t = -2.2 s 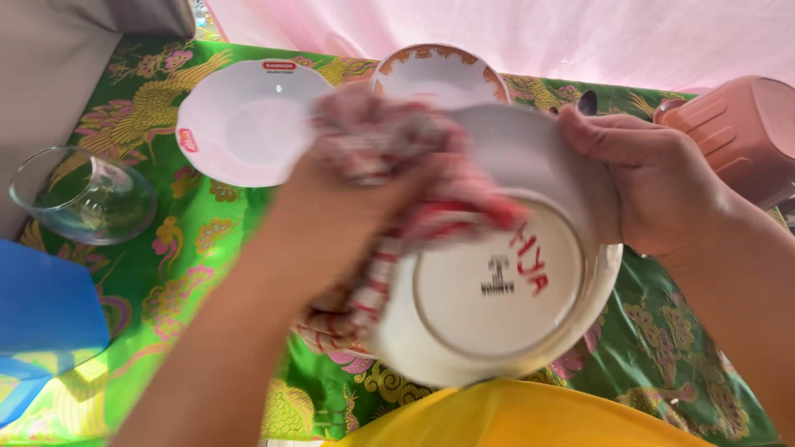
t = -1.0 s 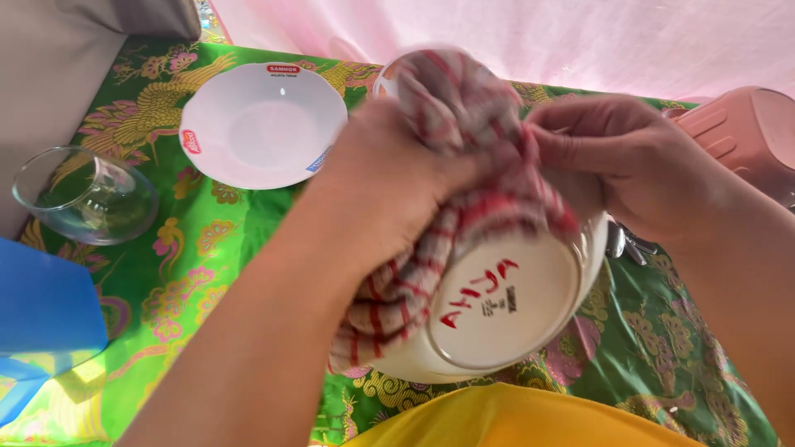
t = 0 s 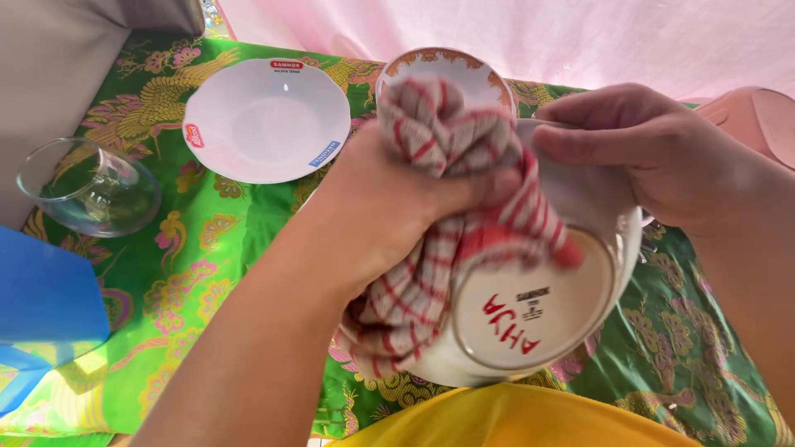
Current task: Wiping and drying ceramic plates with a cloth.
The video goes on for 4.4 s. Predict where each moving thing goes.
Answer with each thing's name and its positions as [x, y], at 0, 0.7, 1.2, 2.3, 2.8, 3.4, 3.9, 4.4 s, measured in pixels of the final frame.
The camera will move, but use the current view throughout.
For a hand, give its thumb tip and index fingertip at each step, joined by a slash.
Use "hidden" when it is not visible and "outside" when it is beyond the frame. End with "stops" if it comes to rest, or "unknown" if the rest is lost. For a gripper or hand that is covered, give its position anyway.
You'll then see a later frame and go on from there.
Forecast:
white ceramic plate with red lettering: [509, 267] [467, 273] [505, 261] [496, 259] [506, 218] [522, 256] [507, 235] [535, 232]
red and white checked cloth: [447, 230] [468, 192] [444, 214] [447, 220] [404, 200] [457, 212] [431, 215] [446, 205]
left hand: [498, 188]/[486, 154] [506, 164]/[491, 136] [482, 155]/[478, 136] [501, 179]/[490, 156] [458, 151]/[438, 111] [503, 167]/[483, 147] [479, 184]/[461, 155] [502, 138]/[493, 94]
right hand: [563, 138]/[524, 137] [548, 160]/[511, 155] [557, 121]/[523, 133] [552, 140]/[515, 153] [598, 120]/[551, 125] [574, 139]/[530, 133] [605, 132]/[577, 138] [636, 92]/[582, 97]

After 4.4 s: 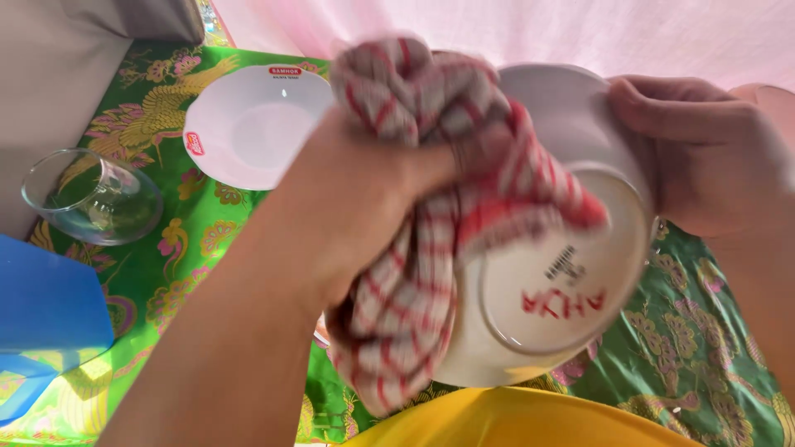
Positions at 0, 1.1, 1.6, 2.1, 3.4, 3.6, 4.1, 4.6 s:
white ceramic plate with red lettering: [528, 236] [523, 274] [501, 232] [539, 251] [542, 244] [509, 189] [582, 277] [507, 232]
red and white checked cloth: [435, 211] [499, 244] [385, 242] [425, 251] [438, 211] [386, 237] [483, 275] [399, 225]
left hand: [487, 144]/[482, 98] [554, 202]/[529, 184] [419, 189]/[404, 153] [472, 214]/[462, 181] [479, 132]/[468, 113] [378, 168]/[380, 142] [538, 224]/[512, 177] [415, 141]/[418, 114]
right hand: [631, 92]/[576, 96] [571, 170]/[529, 152] [601, 148]/[564, 133] [613, 123]/[574, 125] [635, 100]/[586, 101] [653, 148]/[594, 128] [646, 150]/[605, 137] [637, 100]/[572, 105]

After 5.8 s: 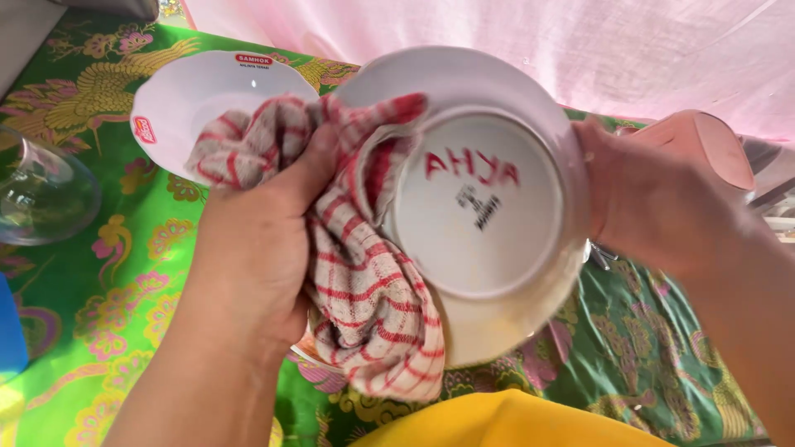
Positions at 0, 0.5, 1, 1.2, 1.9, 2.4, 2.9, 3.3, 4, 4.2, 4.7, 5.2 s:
white ceramic plate with red lettering: [457, 206] [507, 282] [465, 252] [461, 235] [490, 296] [471, 241] [480, 272] [449, 256] [509, 272] [495, 292] [468, 232] [527, 255]
red and white checked cloth: [342, 230] [427, 239] [362, 247] [357, 261] [436, 241] [373, 224] [383, 258] [346, 256] [405, 271] [431, 252] [384, 238] [418, 268]
left hand: [340, 136]/[338, 109] [486, 181]/[461, 147] [388, 142]/[376, 119] [377, 176]/[355, 152] [509, 179]/[467, 138] [412, 138]/[405, 126] [437, 196]/[415, 166] [360, 164]/[369, 139] [453, 216]/[427, 188] [485, 202]/[451, 163] [415, 159]/[396, 134] [469, 228]/[442, 208]
right hand: [596, 128]/[548, 149] [591, 142]/[543, 143] [570, 121]/[514, 142] [569, 151]/[522, 167] [554, 148]/[505, 149] [573, 143]/[538, 154] [553, 147]/[514, 160] [577, 153]/[528, 165] [606, 158]/[553, 170] [580, 154]/[530, 168] [587, 150]/[562, 160] [620, 144]/[571, 142]

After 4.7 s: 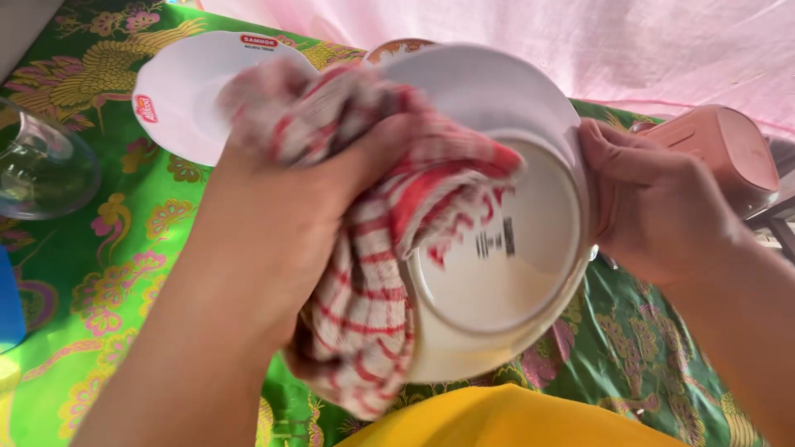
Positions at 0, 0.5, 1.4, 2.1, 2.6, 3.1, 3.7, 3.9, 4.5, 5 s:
white ceramic plate with red lettering: [460, 217] [521, 244] [458, 276] [446, 260] [483, 271] [503, 267] [461, 264] [519, 257] [445, 189] [495, 258]
red and white checked cloth: [366, 217] [403, 251] [416, 185] [332, 239] [434, 199] [403, 211] [426, 186] [389, 266] [324, 215] [370, 252]
left hand: [399, 132]/[383, 108] [458, 210]/[432, 190] [467, 97]/[409, 93] [356, 132]/[372, 123] [493, 120]/[450, 108] [463, 121]/[443, 87] [474, 109]/[413, 95] [440, 223]/[418, 200] [314, 108]/[323, 90] [434, 195]/[402, 151]
right hand: [591, 136]/[563, 147] [627, 132]/[576, 129] [572, 154]/[513, 138] [592, 151]/[528, 169] [602, 116]/[538, 117] [606, 96]/[544, 130] [571, 139]/[532, 142] [620, 125]/[571, 138] [599, 119]/[558, 133] [575, 109]/[524, 125]

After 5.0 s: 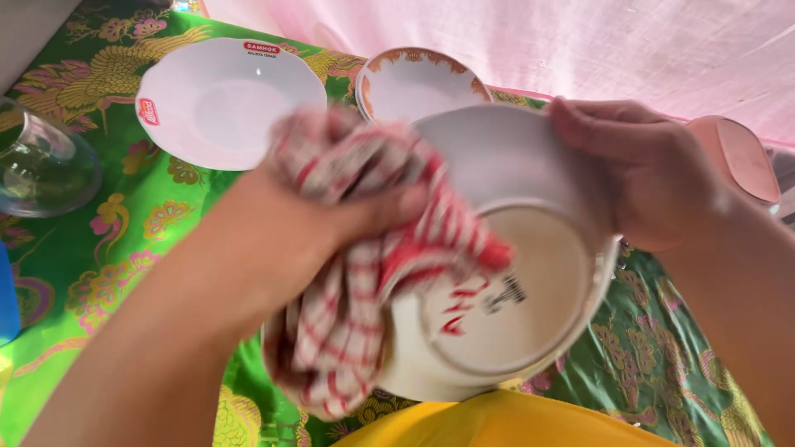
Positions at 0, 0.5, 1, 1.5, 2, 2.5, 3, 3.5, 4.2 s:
white ceramic plate with red lettering: [487, 258] [452, 235] [471, 283] [481, 272] [458, 286] [491, 277] [471, 270] [517, 261] [482, 238]
red and white checked cloth: [360, 248] [337, 237] [453, 207] [455, 224] [444, 224] [445, 240] [392, 246] [441, 273] [404, 188]
left hand: [423, 193]/[395, 149] [344, 132]/[361, 115] [499, 161]/[469, 115] [507, 171]/[480, 115] [501, 161]/[484, 130] [506, 184]/[485, 161] [447, 189]/[425, 151] [486, 245]/[464, 195] [448, 111]/[427, 140]
right hand: [569, 112]/[520, 127] [579, 113]/[518, 139] [559, 154]/[506, 148] [569, 123]/[512, 133] [546, 161]/[495, 156] [545, 142]/[503, 149] [567, 159]/[522, 159] [594, 129]/[544, 139] [598, 155]/[547, 140]

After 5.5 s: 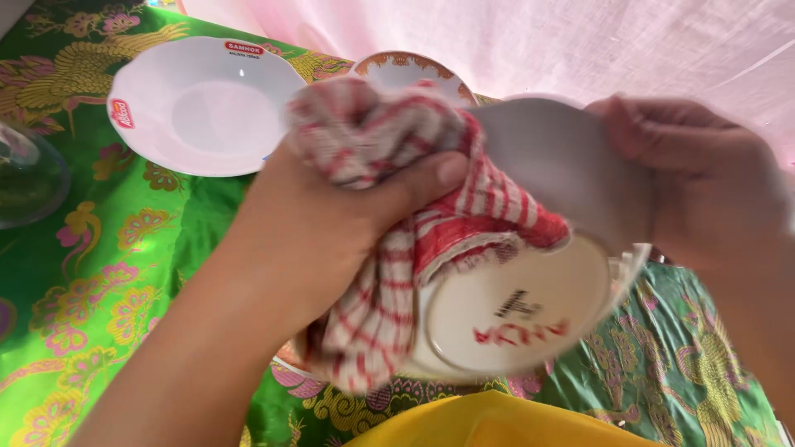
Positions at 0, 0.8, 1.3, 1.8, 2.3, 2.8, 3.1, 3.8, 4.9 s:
white ceramic plate with red lettering: [515, 255] [463, 243] [505, 277] [457, 243] [512, 257] [462, 245] [462, 271] [442, 223] [450, 304]
red and white checked cloth: [397, 223] [364, 223] [402, 237] [356, 252] [399, 231] [341, 242] [441, 160] [336, 219] [477, 201]
left hand: [471, 165]/[475, 128] [394, 119]/[409, 123] [463, 158]/[426, 131] [370, 139]/[348, 131] [463, 157]/[444, 143] [350, 134]/[345, 138] [507, 97]/[454, 102] [350, 105]/[327, 99] [507, 86]/[460, 111]
right hand: [623, 114]/[568, 131] [576, 133]/[521, 151] [564, 109]/[517, 136] [568, 147]/[527, 160] [578, 101]/[532, 127] [563, 134]/[514, 160] [551, 120]/[485, 123] [548, 132]/[506, 136] [557, 154]/[496, 136]

